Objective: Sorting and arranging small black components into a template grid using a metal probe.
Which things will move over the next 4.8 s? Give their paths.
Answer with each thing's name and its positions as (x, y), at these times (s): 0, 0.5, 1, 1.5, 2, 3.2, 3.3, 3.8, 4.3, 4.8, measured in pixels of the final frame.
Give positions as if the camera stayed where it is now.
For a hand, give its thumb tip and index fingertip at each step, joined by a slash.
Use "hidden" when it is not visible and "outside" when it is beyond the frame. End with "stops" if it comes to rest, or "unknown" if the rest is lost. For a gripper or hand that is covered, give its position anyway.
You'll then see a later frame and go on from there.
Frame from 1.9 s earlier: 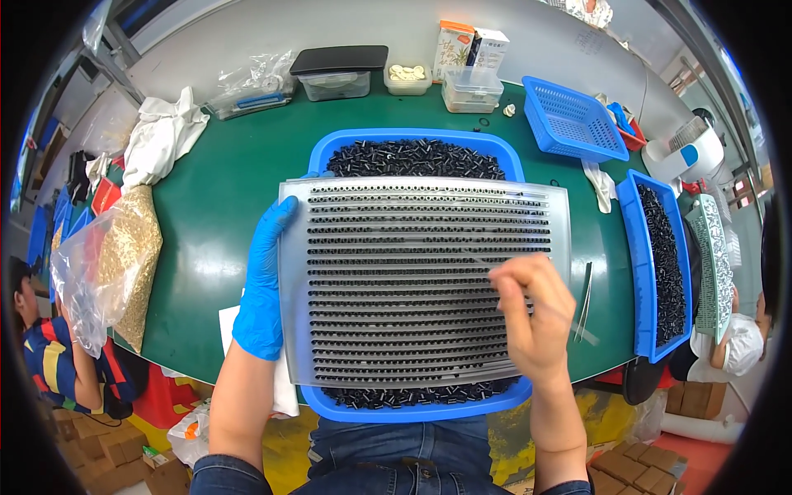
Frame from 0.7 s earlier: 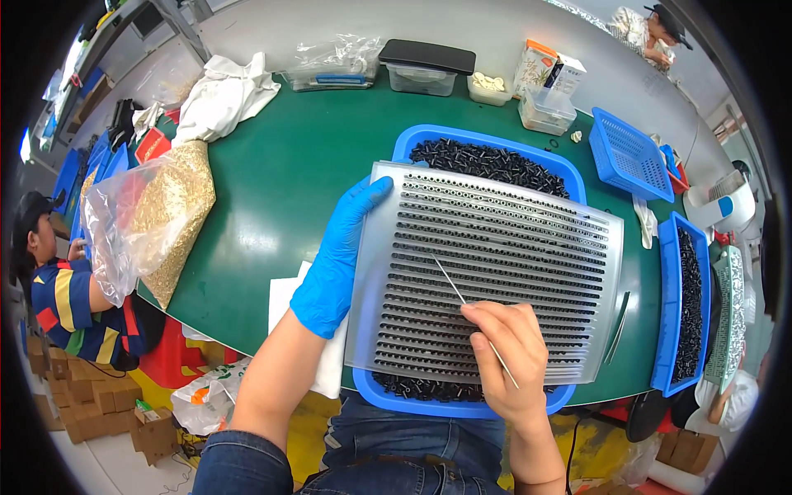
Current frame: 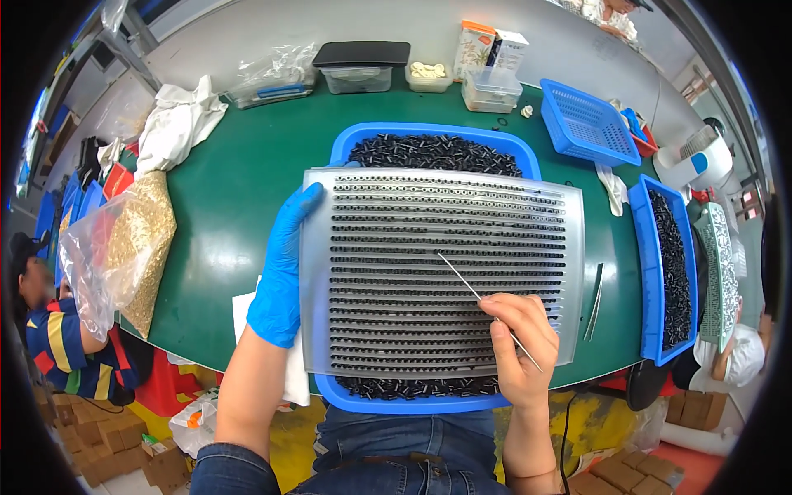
thin metal probe: (491, 312) (530, 313) (572, 314) (589, 331) (592, 329) (541, 337) (526, 338) (505, 340) (391, 348) (452, 342)
right hand: (491, 321)/(487, 306) (533, 320)/(527, 306) (577, 322)/(570, 308) (592, 331)/(585, 321) (594, 327)/(584, 317) (540, 342)/(537, 330) (527, 344)/(524, 331) (505, 347)/(500, 332) (397, 366)/(384, 340) (453, 355)/(446, 330)

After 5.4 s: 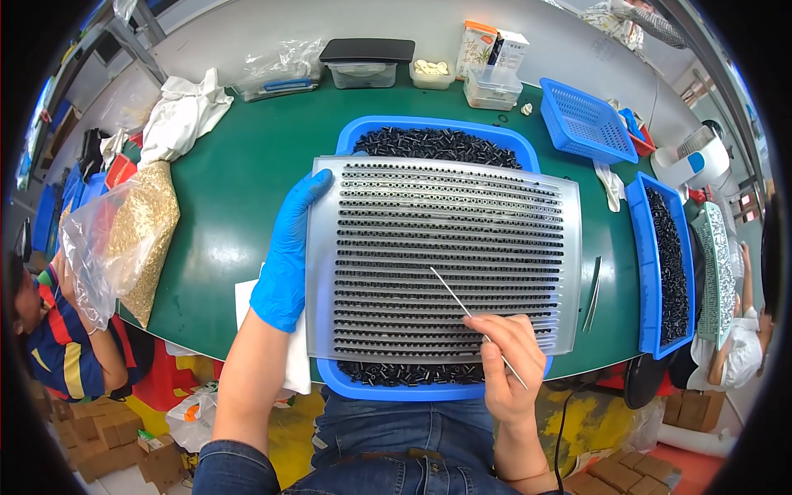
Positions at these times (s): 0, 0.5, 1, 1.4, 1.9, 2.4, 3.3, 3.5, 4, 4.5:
thin metal probe: (479, 327) (484, 315) (472, 245) (541, 265) (577, 276) (572, 274) (560, 269) (532, 271) (482, 256) (493, 265)
left hand: (325, 172)/(347, 167) (328, 171)/(351, 166) (332, 172)/(352, 165) (327, 175)/(350, 168) (324, 172)/(344, 163) (326, 179)/(325, 163) (317, 168)/(299, 146) (329, 178)/(323, 145) (411, 275)/(418, 248) (413, 274)/(420, 259)
right hand: (485, 340)/(477, 321) (485, 308)/(473, 306) (448, 248)/(455, 250) (509, 248)/(490, 249) (581, 263)/(577, 240) (559, 274)/(565, 246) (555, 268)/(538, 259) (533, 265)/(513, 264) (462, 254)/(451, 256) (473, 261)/(458, 264)

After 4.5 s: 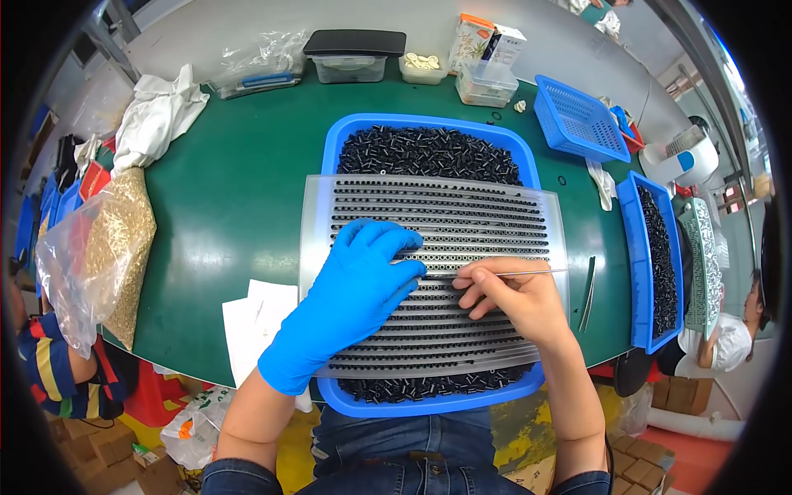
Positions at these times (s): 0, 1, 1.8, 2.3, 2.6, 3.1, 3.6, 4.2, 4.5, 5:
thin metal probe: (495, 275) (483, 270) (579, 324) (588, 341) (584, 351) (583, 355) (579, 356) (574, 355) (576, 358) (577, 369)
small black component: hidden hidden (305, 290) (296, 354) (306, 364) (240, 342) (197, 324) (208, 320) stops
left hand: (411, 286)/(417, 270) (404, 280)/(411, 264) (309, 295)/(304, 275) (301, 353)/(293, 337) (311, 362)/(303, 348) (218, 320)/(220, 307) (192, 315)/(188, 302) (212, 312)/(195, 287) (182, 330)/(171, 312) (284, 332)/(276, 295)
right hand: (474, 272)/(458, 274) (477, 261)/(454, 264) (583, 318)/(566, 305) (595, 337)/(579, 320) (590, 346)/(574, 331) (588, 351)/(572, 333) (589, 351)/(571, 335) (579, 350)/(564, 331) (584, 353)/(569, 337) (587, 366)/(569, 350)

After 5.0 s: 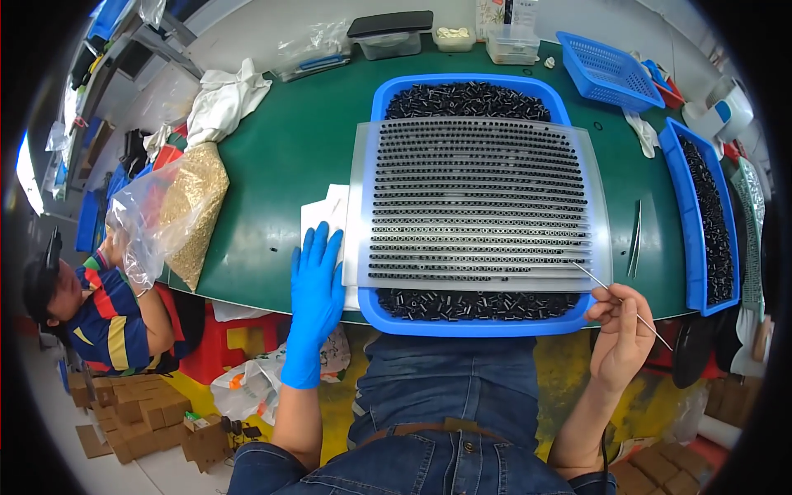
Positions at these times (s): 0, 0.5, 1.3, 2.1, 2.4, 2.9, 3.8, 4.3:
thin metal probe: (622, 304) (648, 242) (614, 205) (613, 206) (621, 211) (630, 218) (626, 212) (688, 250)
left hand: (338, 267)/(334, 233) (333, 127)/(336, 115) (340, 127)/(355, 125) (380, 114)/(376, 109) (375, 112)/(363, 102) (345, 97)/(341, 82) (362, 111)/(377, 114) (368, 109)/(387, 112)
right hand: (632, 301)/(613, 283) (652, 236)/(632, 249) (610, 200)/(606, 227) (605, 202)/(599, 227) (601, 207)/(598, 227) (607, 212)/(602, 213) (604, 208)/(599, 213) (700, 244)/(669, 215)

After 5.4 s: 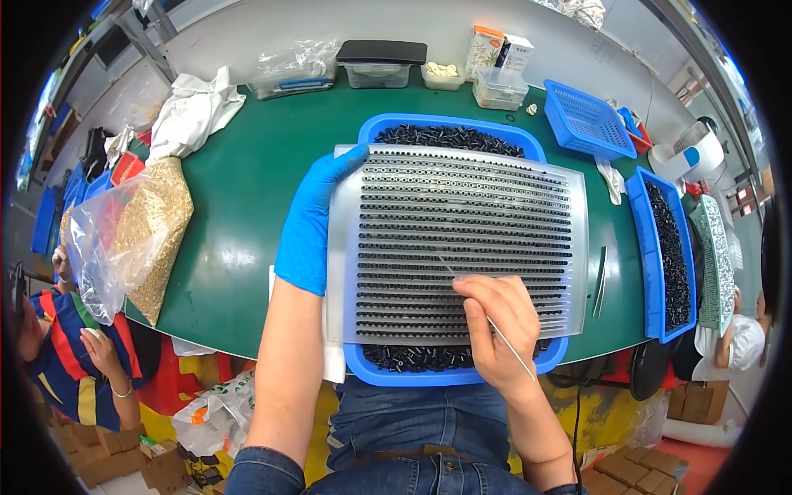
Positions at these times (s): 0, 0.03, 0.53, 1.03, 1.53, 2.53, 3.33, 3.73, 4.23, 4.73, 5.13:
thin metal probe: (488, 317) (482, 315) (409, 316) (439, 304) (499, 307) (507, 308) (583, 312) (573, 324) (558, 316) (583, 308) (596, 312)
left hand: (360, 150)/(376, 155) (360, 150)/(376, 155) (364, 149)/(381, 152) (364, 150)/(380, 154) (359, 150)/(377, 155) (354, 150)/(373, 152) stops
right hand: (467, 294)/(462, 283) (465, 294)/(459, 283) (404, 315)/(399, 297) (434, 304)/(427, 286) (495, 304)/(486, 291) (500, 307)/(495, 293) (579, 313)/(575, 302) (567, 325)/(567, 312) (553, 314)/(549, 306) (583, 307)/(574, 299) (598, 311)/(588, 302)

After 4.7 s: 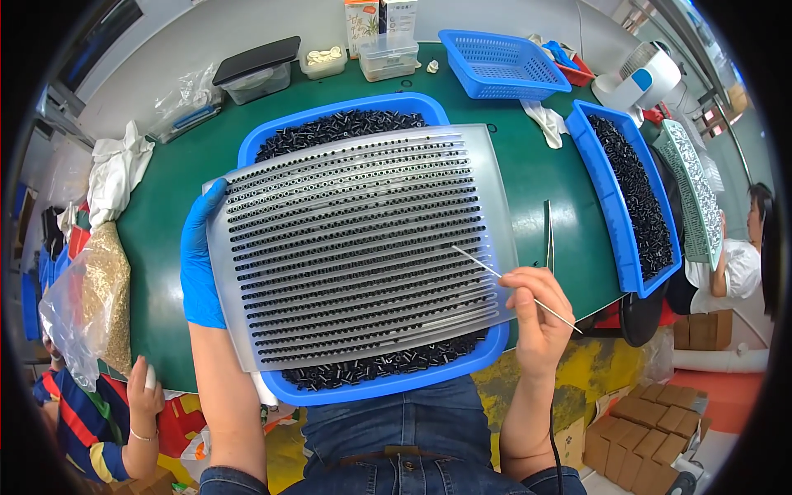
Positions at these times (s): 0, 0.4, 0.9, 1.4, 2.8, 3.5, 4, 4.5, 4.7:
translucent template grid with rows of black components: (360, 245) (362, 246) (363, 247) (359, 248) (354, 242) (350, 244) (336, 248) stops
thin metal probe: (517, 288) (538, 289) (507, 295) (556, 290) (403, 337) (253, 401) (202, 390) (186, 377) (186, 375)
left hand: (220, 183)/(243, 176) (222, 182)/(241, 175) (221, 183)/(239, 174) (218, 183)/(241, 174) (229, 180)/(256, 173) (245, 173)/(260, 164) (238, 174)/(256, 163) (234, 173)/(266, 157) (236, 172)/(266, 156)
right hand: (516, 287)/(505, 278) (539, 288)/(525, 277) (505, 294)/(494, 283) (559, 285)/(544, 277) (399, 340)/(389, 324) (275, 429)/(256, 414) (216, 403)/(197, 394) (209, 391)/(183, 379) (212, 392)/(183, 378)

